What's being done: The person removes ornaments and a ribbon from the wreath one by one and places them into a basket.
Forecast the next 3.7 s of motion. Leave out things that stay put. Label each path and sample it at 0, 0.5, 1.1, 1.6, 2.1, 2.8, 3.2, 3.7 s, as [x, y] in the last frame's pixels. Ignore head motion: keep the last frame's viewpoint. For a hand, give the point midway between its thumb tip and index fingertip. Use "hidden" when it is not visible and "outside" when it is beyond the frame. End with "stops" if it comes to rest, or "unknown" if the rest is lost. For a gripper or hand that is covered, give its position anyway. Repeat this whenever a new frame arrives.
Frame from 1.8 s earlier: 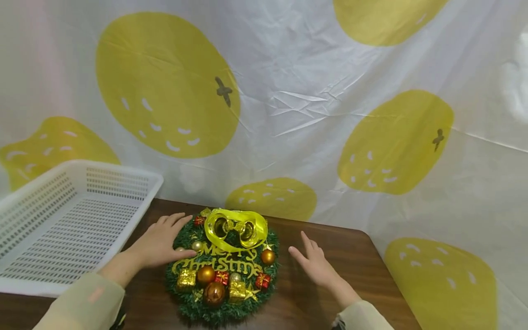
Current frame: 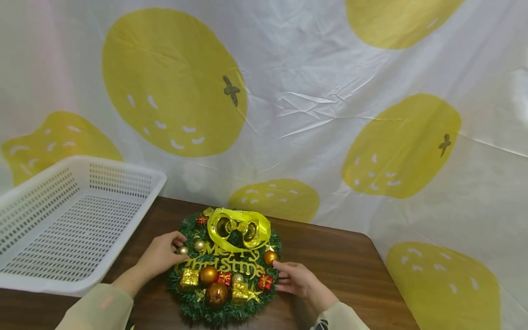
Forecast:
small gold ball ornament: [183, 250] [184, 250] [186, 241] [187, 233] [185, 222] [180, 200] [170, 188] [140, 176]
left hand: [196, 245] [197, 248] [197, 238] [198, 230] [197, 218] [193, 198] [185, 186] [157, 174]

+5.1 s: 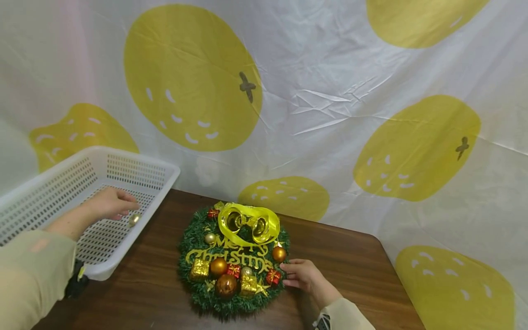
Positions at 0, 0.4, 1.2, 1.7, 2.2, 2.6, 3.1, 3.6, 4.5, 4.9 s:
small gold ball ornament: [210, 238] [210, 238] [210, 238] [210, 238] [210, 238] [210, 238] [211, 237] [210, 236] [209, 226] [207, 220]
left hand: [149, 202] [159, 191] [205, 187] [217, 200] [220, 215] [219, 223] [220, 234] [220, 233] [219, 221] [217, 215]

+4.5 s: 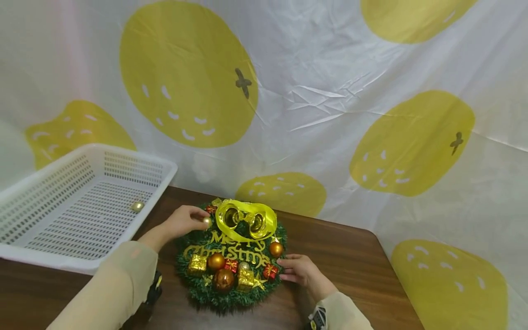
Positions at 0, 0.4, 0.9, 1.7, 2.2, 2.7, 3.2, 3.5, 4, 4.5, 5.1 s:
small gold ball ornament: [206, 222] [205, 216] [201, 209] [186, 195] [168, 187] [145, 186] [136, 196] [136, 199] hidden hidden hidden
left hand: [216, 218] [215, 212] [211, 205] [198, 192] [182, 184] [161, 182] [152, 194] [150, 196] [159, 185] [186, 186] [204, 198]

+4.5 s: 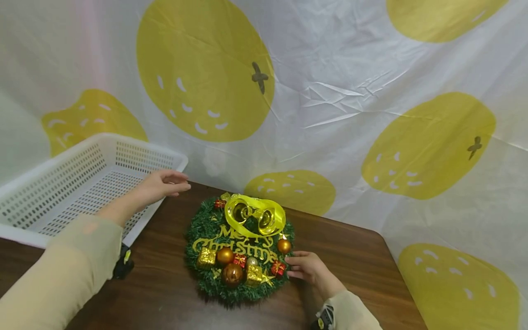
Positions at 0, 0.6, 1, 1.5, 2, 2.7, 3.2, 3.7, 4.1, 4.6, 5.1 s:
orange ball ornament: [224, 255] [224, 255] [224, 255] [224, 255] [224, 255] [224, 255] [225, 255] [226, 254] [226, 247] [226, 238] [223, 225]
left hand: [197, 180] [214, 193] [221, 205] [227, 218] [230, 225] [235, 239] [234, 246] [234, 247] [234, 241] [234, 231] [232, 218]

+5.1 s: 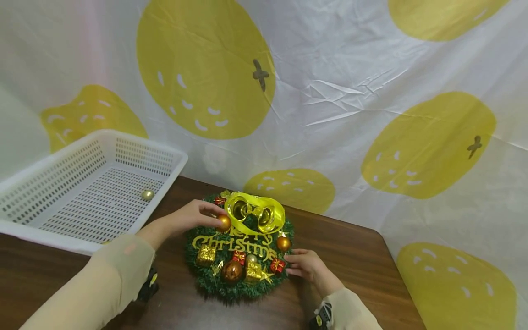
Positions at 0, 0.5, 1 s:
orange ball ornament: [223, 223] [219, 211] [212, 195]
left hand: [232, 216] [228, 205] [220, 190]

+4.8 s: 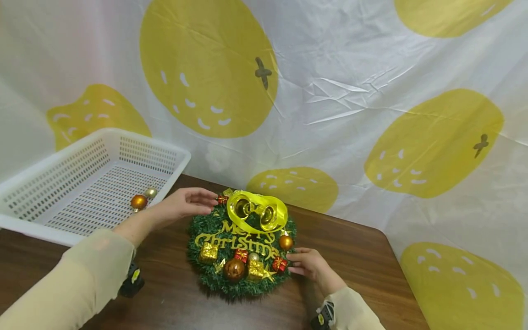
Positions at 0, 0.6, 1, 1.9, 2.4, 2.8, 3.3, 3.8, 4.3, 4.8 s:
large shiny bronze ball ornament: [235, 269] [235, 269] [235, 269] [235, 269] [235, 270] [240, 266] [239, 249] [234, 231] [227, 217] [215, 197]
left hand: [221, 202] [233, 227] [238, 237] [248, 249] [243, 268] [245, 264] [246, 246] [245, 228] [239, 215] [227, 196]

